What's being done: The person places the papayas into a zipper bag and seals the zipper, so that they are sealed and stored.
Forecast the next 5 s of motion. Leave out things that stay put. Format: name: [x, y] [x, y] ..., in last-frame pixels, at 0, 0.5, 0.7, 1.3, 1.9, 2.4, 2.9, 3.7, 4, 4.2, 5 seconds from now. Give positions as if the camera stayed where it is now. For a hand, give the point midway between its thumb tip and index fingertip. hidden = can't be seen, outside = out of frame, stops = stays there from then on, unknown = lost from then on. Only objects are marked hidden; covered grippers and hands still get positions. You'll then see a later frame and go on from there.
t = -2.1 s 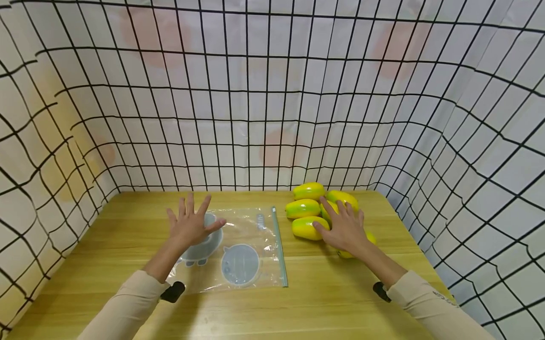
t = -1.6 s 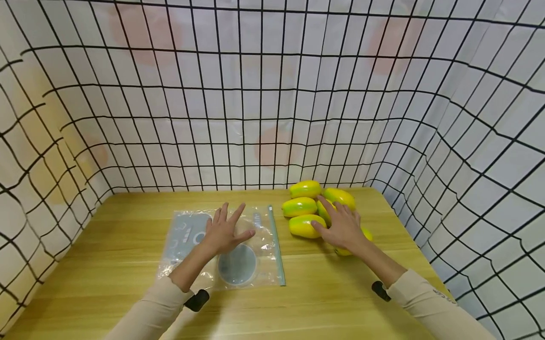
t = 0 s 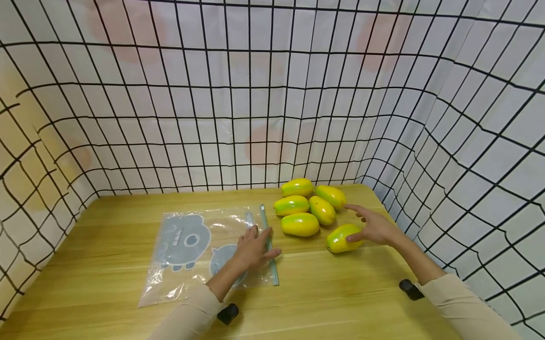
clear zipper bag with blue cartoon print: [213, 251] [213, 251] [213, 251] [211, 250] [211, 250] [211, 251] [207, 250] [203, 250] [200, 250] stops
yellow-green papaya: [345, 238] [345, 238] [346, 239] [346, 239] [345, 239] [345, 239] [334, 235] [304, 222] [289, 219] [280, 219] [266, 223]
left hand: [279, 238] [280, 239] [279, 237] [274, 235] [273, 235] [269, 234] [260, 233] [257, 230] [254, 229] [253, 229] [249, 225]
right hand: [348, 221] [353, 228] [354, 230] [354, 235] [354, 238] [354, 237] [343, 232] [316, 219] [299, 217] [291, 217] [276, 221]

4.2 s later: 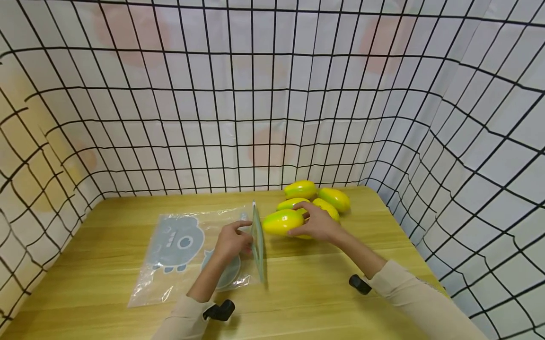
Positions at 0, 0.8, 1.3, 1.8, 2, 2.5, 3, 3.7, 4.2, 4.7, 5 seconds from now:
yellow-green papaya: [284, 222] [269, 226] [265, 226] [263, 224] [262, 224] [260, 224] [253, 223] [245, 223] [243, 223] [241, 224] [240, 230]
left hand: [256, 231] [252, 227] [250, 223] [248, 222] stops
right hand: [294, 219] [279, 224] [275, 224] [273, 222] [274, 222] [272, 222] [262, 221] [253, 222] [250, 223] [251, 220] [262, 217]

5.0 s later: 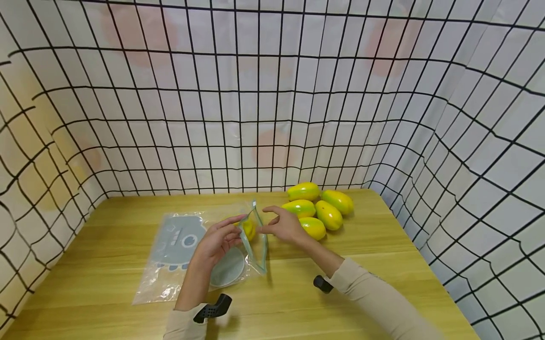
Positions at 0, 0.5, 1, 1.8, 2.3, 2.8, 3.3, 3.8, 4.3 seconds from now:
yellow-green papaya: [308, 229] [308, 229] [306, 229] [302, 232] [301, 234] [293, 230] [273, 234] [265, 242] [259, 245]
right hand: [265, 219] [303, 213] [318, 221] [314, 230] [312, 232] [305, 229] [285, 232] [275, 238] [269, 241]

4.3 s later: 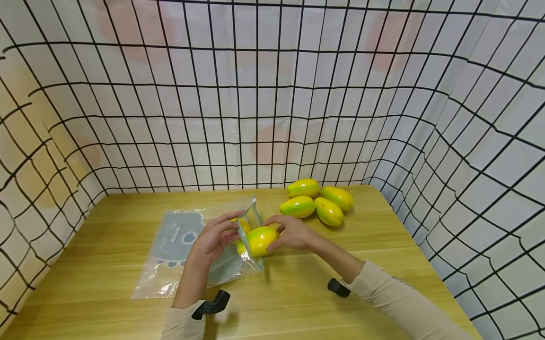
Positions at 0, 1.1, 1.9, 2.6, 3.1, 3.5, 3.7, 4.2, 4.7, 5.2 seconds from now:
yellow-green papaya: [258, 242] [248, 251] [243, 254] [239, 255] stops
right hand: [268, 237] [259, 244] [257, 246] [256, 248] [270, 235] [295, 222] [304, 217] [322, 206] [334, 203] [336, 207]

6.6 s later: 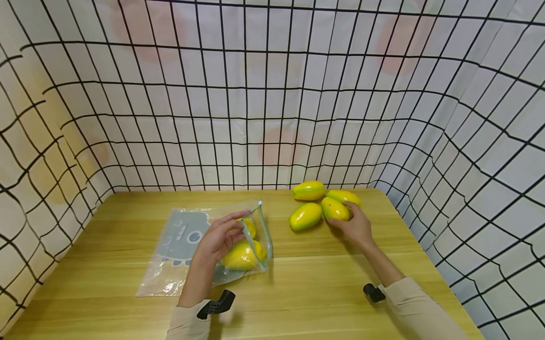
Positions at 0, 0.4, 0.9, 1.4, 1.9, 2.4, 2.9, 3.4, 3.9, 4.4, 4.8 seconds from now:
yellow-green papaya: [336, 211] [335, 203] [320, 202] [304, 208] [290, 217] [277, 223] [272, 225] [269, 227] [265, 228] [261, 228] [258, 228]
right hand: [340, 210] [340, 203] [326, 202] [311, 208] [300, 215] [285, 220] [281, 222] [279, 223] [274, 225] [269, 225] [267, 224]

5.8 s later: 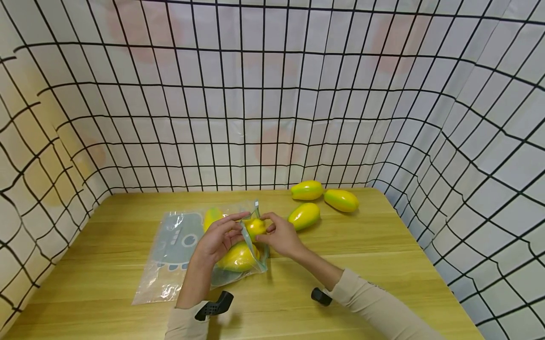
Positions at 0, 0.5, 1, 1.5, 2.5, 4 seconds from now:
right hand: [262, 227] [261, 228] [258, 229] [275, 217] [307, 199] [311, 209]

